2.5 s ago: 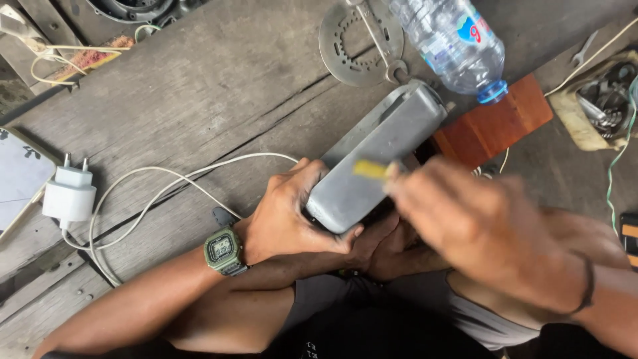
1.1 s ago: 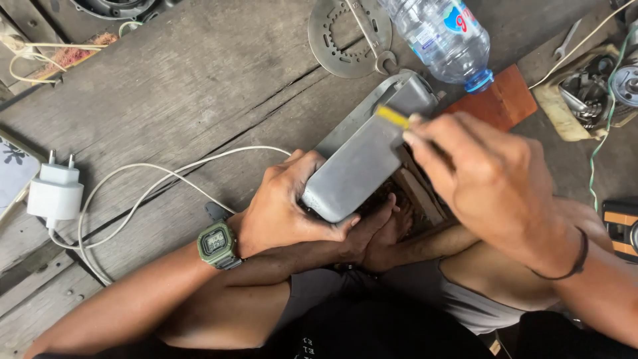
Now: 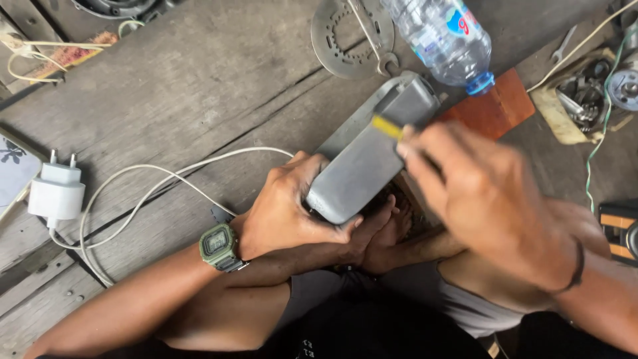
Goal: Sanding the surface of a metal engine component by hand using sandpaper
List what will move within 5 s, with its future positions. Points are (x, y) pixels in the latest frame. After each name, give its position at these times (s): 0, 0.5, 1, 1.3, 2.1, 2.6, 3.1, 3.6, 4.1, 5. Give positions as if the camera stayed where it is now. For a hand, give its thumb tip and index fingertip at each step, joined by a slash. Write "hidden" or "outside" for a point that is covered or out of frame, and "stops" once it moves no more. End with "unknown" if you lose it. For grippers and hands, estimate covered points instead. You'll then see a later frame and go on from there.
grey metal engine cover: (371, 152) (370, 150) (366, 149) (366, 153) (365, 148) (365, 147) (360, 142) (363, 143) (357, 149) (361, 154)
yellow-handled scrubbing tool: (405, 137) (429, 128) (432, 132) (423, 136) (426, 158) (428, 152) (437, 132) (428, 147) (417, 151) (445, 123)
left hand: (349, 224)/(333, 188) (348, 225)/(337, 183) (346, 225)/(333, 180) (344, 227)/(329, 184) (343, 223)/(327, 179) (345, 219)/(326, 180) (342, 222)/(322, 183) (340, 233)/(334, 191) (343, 247)/(349, 188) (351, 243)/(346, 205)
right hand: (402, 164)/(404, 156) (418, 149)/(426, 152) (421, 154)/(429, 147) (418, 163)/(423, 158) (418, 156)/(430, 154) (419, 146)/(434, 147) (416, 143)/(430, 138) (418, 149)/(431, 143) (410, 148)/(424, 144) (384, 144)/(406, 136)

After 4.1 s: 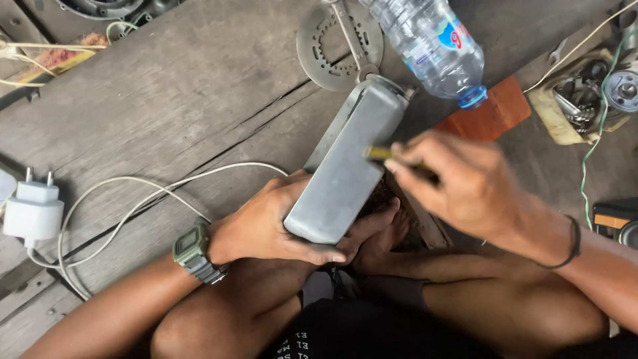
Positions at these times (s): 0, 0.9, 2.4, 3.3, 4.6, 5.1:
grey metal engine cover: (345, 162) (349, 167) (341, 165) (322, 162) (309, 155) (309, 155)
yellow-handled scrubbing tool: (407, 163) (434, 136) (420, 121) (350, 102) (274, 35) (242, 34)
left hand: (332, 263)/(338, 201) (340, 259)/(335, 220) (333, 254)/(340, 202) (306, 230)/(291, 135) (502, 138)/(617, 141) (469, 226)/(485, 171)
right hand: (399, 160)/(413, 156) (372, 157)/(395, 149) (364, 149)/(403, 137) (342, 114)/(341, 83) (280, 48)/(260, 22) (247, 50)/(227, 25)

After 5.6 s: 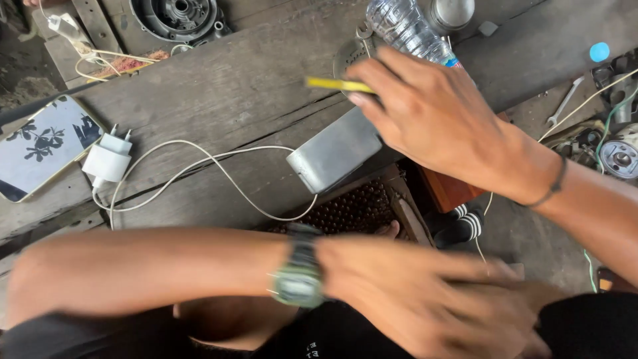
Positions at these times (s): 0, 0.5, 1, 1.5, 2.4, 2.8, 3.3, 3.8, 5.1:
grey metal engine cover: (344, 147) (350, 143) (363, 148) (363, 149) (371, 156) (369, 152) (366, 152) (366, 150) (364, 147)
yellow-handled scrubbing tool: (367, 88) (406, 128) (384, 160) (422, 135) (413, 158) (418, 143) (419, 144) (416, 137) hidden
left hand: (470, 326)/(488, 334) (323, 205)/(307, 151) (342, 215)/(328, 173) (348, 218)/(333, 171) (351, 220)/(337, 179) (350, 219)/(337, 179) (347, 217)/(335, 174) stops
right hand: (360, 96)/(359, 78) (408, 133)/(412, 129) (384, 158)/(393, 154) (381, 152)/(398, 146) (387, 154)/(411, 152) (388, 144)/(405, 150) (383, 147)/(404, 152) (380, 149)/(402, 148) unknown

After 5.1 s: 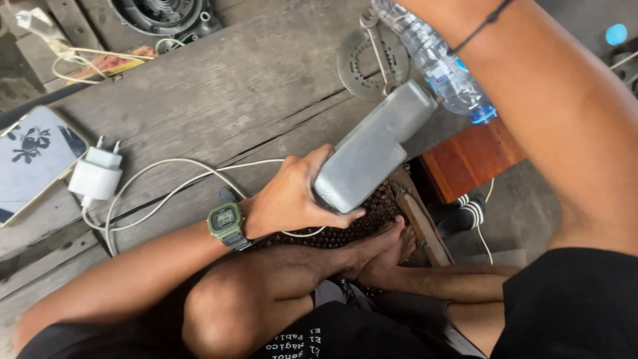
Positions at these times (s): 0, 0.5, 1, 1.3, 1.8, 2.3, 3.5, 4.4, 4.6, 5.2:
grey metal engine cover: (373, 148) (368, 149) (369, 150) (368, 151) (373, 153) (374, 153) (370, 159) stops
yellow-handled scrubbing tool: hidden (368, 58) (408, 87) (429, 102) (415, 123) (405, 145) (398, 161) (387, 176) (408, 136) (408, 140)
left hand: (355, 221)/(338, 175) (352, 214)/(334, 171) (350, 218)/(336, 171) (353, 218)/(336, 174) (356, 223)/(338, 178) (353, 221)/(340, 181) (352, 237)/(343, 194) stops

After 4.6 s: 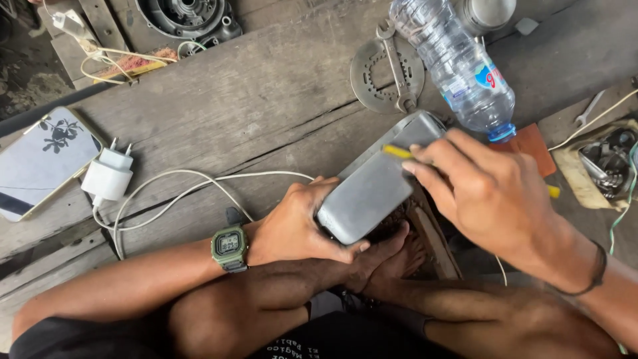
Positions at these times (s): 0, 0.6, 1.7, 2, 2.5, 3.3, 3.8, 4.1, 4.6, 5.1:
yellow-handled scrubbing tool: (419, 158) (418, 161) (394, 199) (397, 190) (414, 198) (415, 184) (423, 184) (433, 208) (415, 221) (434, 180)
right hand: (409, 175)/(418, 170) (411, 175)/(417, 168) (406, 202)/(401, 190) (406, 195)/(409, 184) (416, 198)/(400, 177) (426, 201)/(421, 182) (424, 207)/(416, 188) (452, 229)/(414, 192) (430, 231)/(422, 218) (434, 199)/(434, 190)

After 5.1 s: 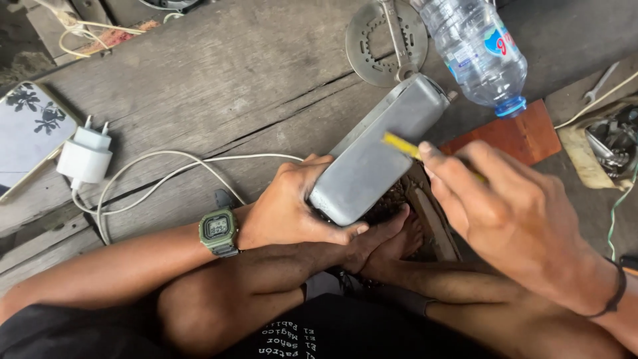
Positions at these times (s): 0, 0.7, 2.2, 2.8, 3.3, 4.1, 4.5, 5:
yellow-handled scrubbing tool: (435, 159) (400, 189) (390, 149) (384, 148) (377, 150) (407, 162) (395, 193) (401, 194)
white charger with cable: (85, 157) (85, 157) (85, 157) (89, 166) (72, 164) stops
left hand: (353, 232)/(349, 191) (351, 230)/(349, 188) (301, 218)/(304, 152) (174, 91)/(150, 87) (234, 136)/(249, 63) (351, 227)/(351, 154) (354, 236)/(357, 170) (353, 238)/(347, 204)
right hand: (434, 179)/(435, 170) (417, 195)/(410, 177) (404, 177)/(378, 118) (396, 179)/(370, 118) (392, 187)/(360, 127) (423, 176)/(402, 150) (421, 196)/(420, 189) (422, 192)/(411, 177)

